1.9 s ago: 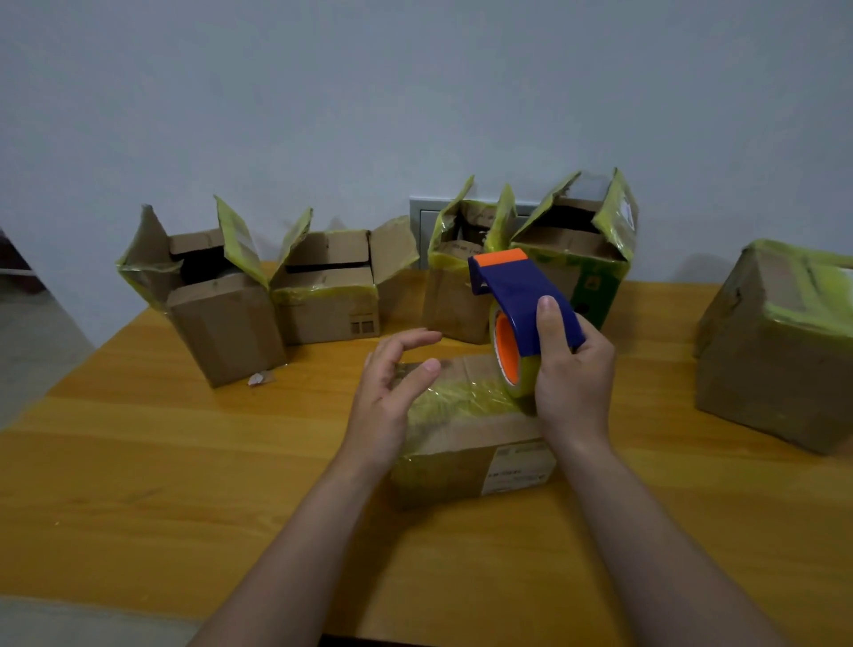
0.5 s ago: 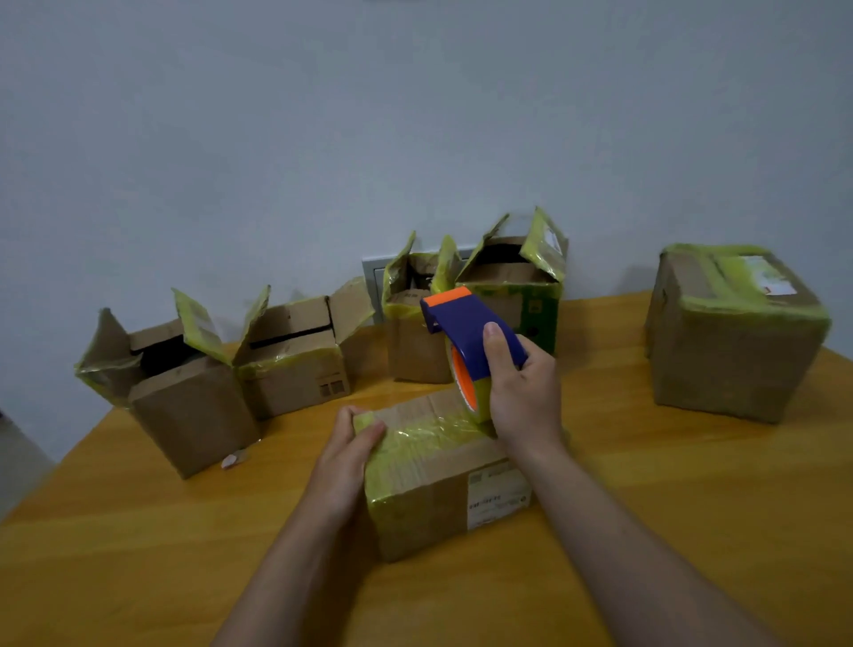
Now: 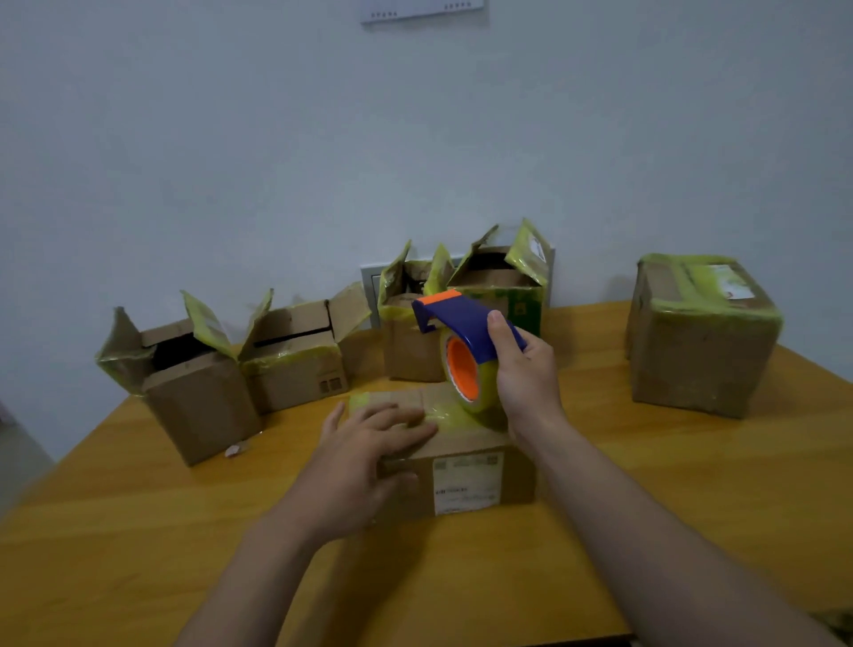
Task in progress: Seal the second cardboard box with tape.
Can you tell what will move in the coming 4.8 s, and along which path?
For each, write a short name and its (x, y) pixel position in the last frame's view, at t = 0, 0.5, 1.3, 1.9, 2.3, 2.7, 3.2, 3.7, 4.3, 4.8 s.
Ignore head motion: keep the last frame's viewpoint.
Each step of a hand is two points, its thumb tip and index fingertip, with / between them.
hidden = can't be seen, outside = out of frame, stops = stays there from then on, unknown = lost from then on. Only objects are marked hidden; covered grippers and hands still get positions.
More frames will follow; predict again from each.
blue and orange tape dispenser: (469, 345) (489, 373) (476, 381) (488, 390) (541, 393) (532, 389) (532, 388) (523, 390) (537, 393) (554, 391)
small flat brown cardboard box: (443, 451) (412, 435) (419, 429) stops
left hand: (415, 466)/(438, 411) (458, 491)/(454, 418) (387, 374)/(406, 377) (376, 392)/(382, 398) (378, 426)/(383, 436) (378, 426)/(380, 439) (380, 433)/(380, 441) (375, 436)/(349, 431) (435, 390)/(427, 360) (452, 396)/(431, 362)
right hand: (496, 311)/(470, 332) (520, 330)/(494, 355) (517, 346)/(494, 371) (523, 351)/(513, 384) (552, 344)/(557, 379) (546, 342)/(526, 371) (542, 338)/(528, 366) (514, 345)/(521, 374) (538, 346)/(540, 378) (526, 342)/(533, 368)

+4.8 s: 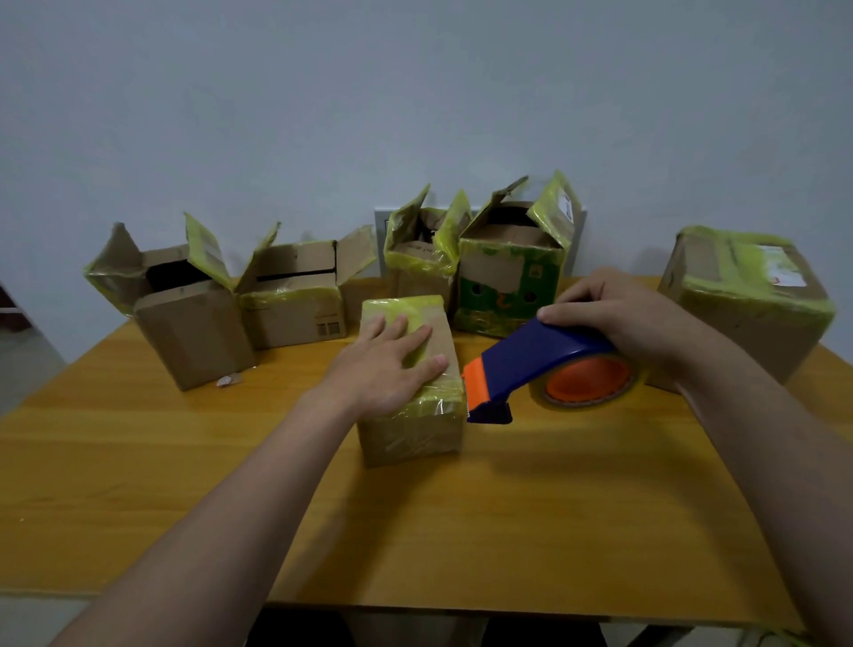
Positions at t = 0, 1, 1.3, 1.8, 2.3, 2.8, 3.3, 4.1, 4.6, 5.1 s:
blue and orange tape dispenser: (554, 363) (570, 337) (527, 309) (474, 287) (465, 291) stops
small flat brown cardboard box: (411, 382) (411, 382) (415, 395) (430, 399) (424, 406) (422, 409) stops
left hand: (446, 355)/(431, 317) (463, 383)/(444, 329) (486, 405)/(409, 314) (377, 436)/(400, 323) (445, 331)/(423, 304) (367, 307)/(385, 305) (366, 338)/(378, 323) (341, 346)/(366, 337) (356, 350)/(377, 358) (380, 401)/(367, 352)
right hand: (532, 306)/(536, 335) (570, 294)/(584, 329) (557, 256)/(546, 306) (520, 251)/(491, 286) (502, 268)/(475, 289) stops

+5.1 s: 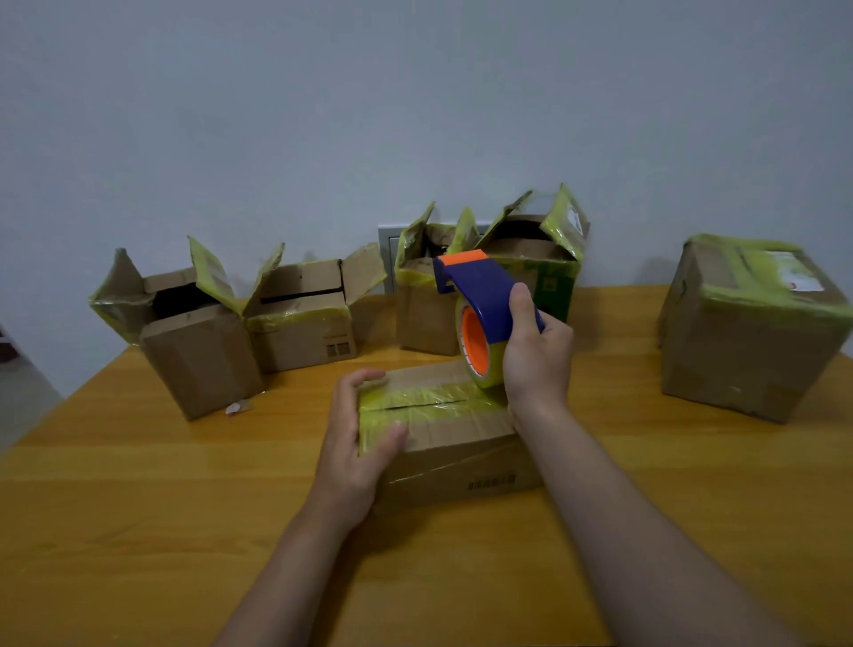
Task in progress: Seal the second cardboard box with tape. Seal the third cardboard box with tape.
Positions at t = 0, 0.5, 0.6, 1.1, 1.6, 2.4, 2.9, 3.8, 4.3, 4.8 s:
blue and orange tape dispenser: (488, 312) (619, 296) (681, 305) (768, 343) (769, 349) (694, 323) (686, 296) (534, 265) (489, 250) (479, 260)
small flat brown cardboard box: (449, 435) (517, 431) (549, 420) (622, 375) (625, 352) (630, 319) stops
green and brown printed cardboard box: (533, 264) (533, 264) (533, 264) (533, 264) (533, 264) (529, 270) (527, 299) (467, 386) (458, 391) (463, 393)
left hand: (407, 424)/(387, 373) (515, 517)/(477, 396) (559, 508)/(512, 384) (647, 433)/(591, 340) (667, 402)/(587, 331) (589, 277)/(524, 244) (591, 293)/(533, 297) (374, 304)/(340, 286) (362, 325)/(382, 303) (378, 322)/(376, 284)
right hand: (525, 286)/(497, 303) (687, 288)/(641, 289) (755, 298)/(700, 295) (835, 344)/(783, 341) (832, 347)/(787, 343) (740, 324)/(693, 332) (739, 291)/(683, 306) (602, 196)/(551, 233) (530, 181)/(503, 233) (491, 195)/(488, 245)

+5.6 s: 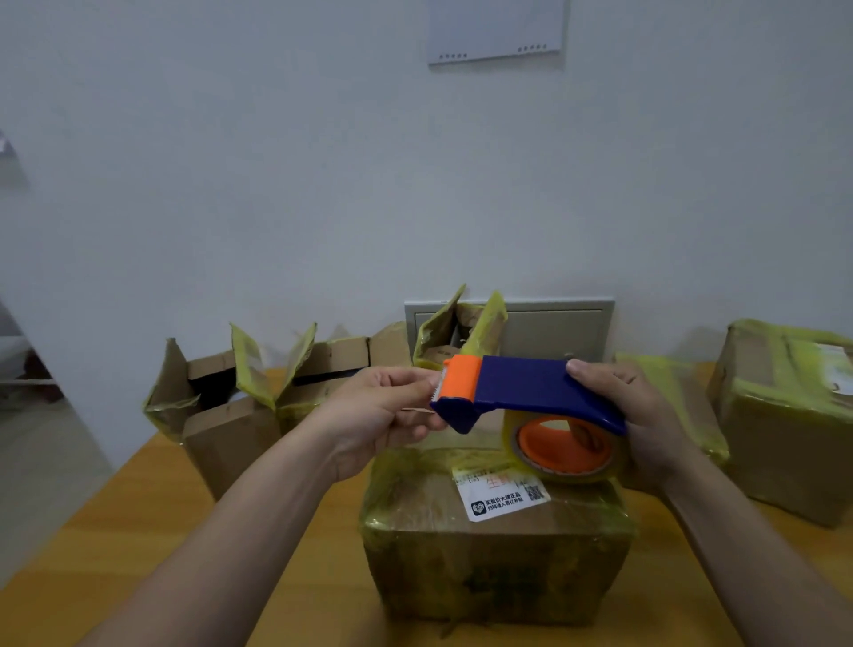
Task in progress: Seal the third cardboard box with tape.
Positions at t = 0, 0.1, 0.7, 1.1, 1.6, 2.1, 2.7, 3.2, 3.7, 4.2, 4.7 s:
blue and orange tape dispenser: (536, 407) (535, 410) (527, 409) (547, 408) (531, 411) (530, 410) (493, 416) (455, 413) (503, 415) (570, 405) (582, 423)
left hand: (444, 384)/(456, 386) (445, 395)/(456, 387) (404, 404)/(406, 418) (382, 426)/(382, 445) (374, 437)/(374, 451) (398, 410)/(412, 365) (404, 415)/(412, 401) (382, 410)/(385, 406) (384, 414)/(384, 393) (413, 414)/(410, 395) (456, 417)/(454, 393)
right hand: (564, 360)/(546, 398) (564, 363)/(543, 402) (561, 372)/(547, 386) (551, 357)/(548, 384) (516, 353)/(521, 387) (515, 352)/(517, 385) (481, 355)/(487, 391) (465, 357)/(453, 384) (497, 360)/(498, 388) (564, 346)/(568, 385) (591, 365)/(592, 399)

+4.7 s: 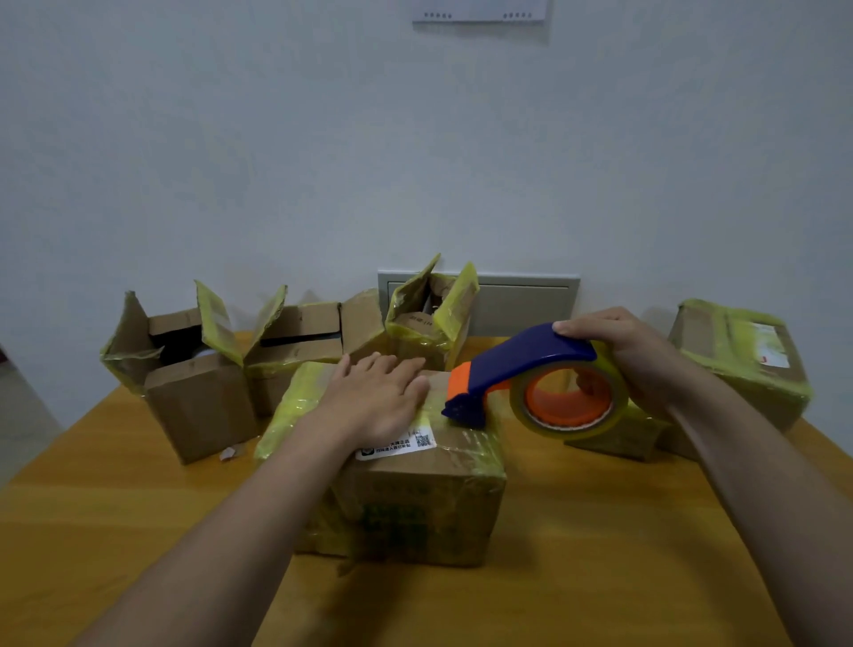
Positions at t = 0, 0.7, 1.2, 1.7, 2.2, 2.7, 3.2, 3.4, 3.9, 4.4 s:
blue and orange tape dispenser: (540, 376) (618, 387) (599, 428) (575, 414) (595, 391) (496, 334) (467, 352) (475, 358) (543, 360) (562, 358)
green and brown printed cardboard box: (386, 462) (386, 462) (386, 462) (386, 462) (386, 462) (386, 462) (392, 463) (392, 465) (431, 481) (456, 495)
left hand: (423, 373)/(423, 354) (474, 372)/(465, 358) (491, 379)/(471, 366) (523, 421)/(515, 424) (510, 407)/(522, 397) (414, 393)/(358, 355) (362, 374)/(325, 342) (370, 378)/(343, 337) (532, 457)/(452, 401) (495, 514)/(531, 442)
right hand: (551, 323)/(549, 354) (629, 332)/(625, 359) (542, 388)/(579, 407) (547, 370)/(577, 404) (596, 334)/(603, 376) (539, 295)/(512, 314) (515, 319)/(489, 335) (524, 317)/(495, 337) (601, 334)/(570, 344) (632, 332)/(596, 338)

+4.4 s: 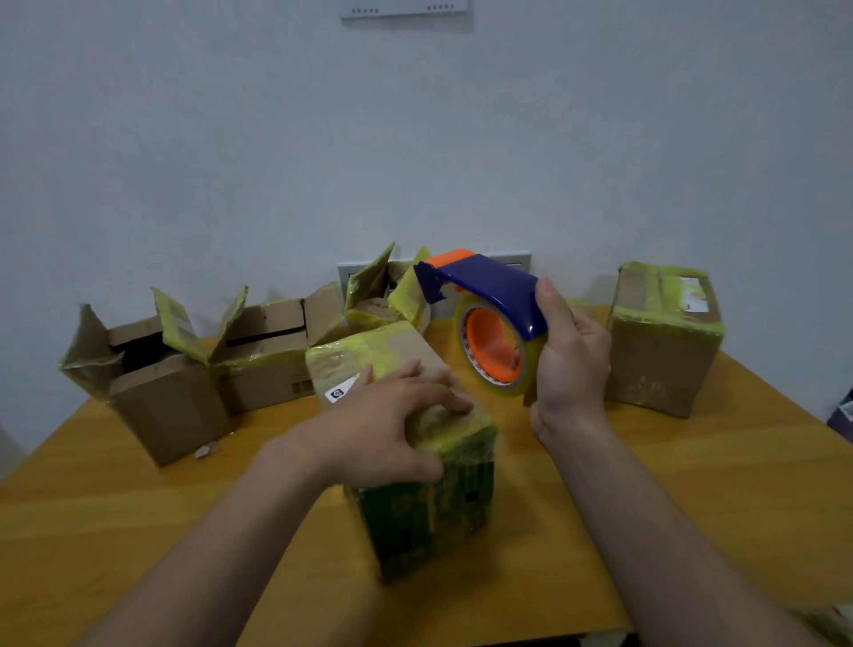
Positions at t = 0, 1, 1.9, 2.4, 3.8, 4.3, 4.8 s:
blue and orange tape dispenser: (489, 315) (442, 321) (433, 367) (488, 376) (520, 376) (531, 382) (551, 377)
green and brown printed cardboard box: (405, 447) (394, 424) stops
left hand: (444, 460)/(473, 396) (344, 288)/(376, 302) (337, 371)/(349, 371) (329, 409)/(337, 408) (383, 374)/(377, 338) (436, 365)/(423, 333) (449, 375)/(429, 336)
right hand: (544, 285)/(516, 294) (491, 275)/(461, 288) (470, 313)/(448, 336) (502, 320)/(489, 353) (526, 324)/(514, 354) (542, 336)/(530, 365) (522, 339)/(539, 357)

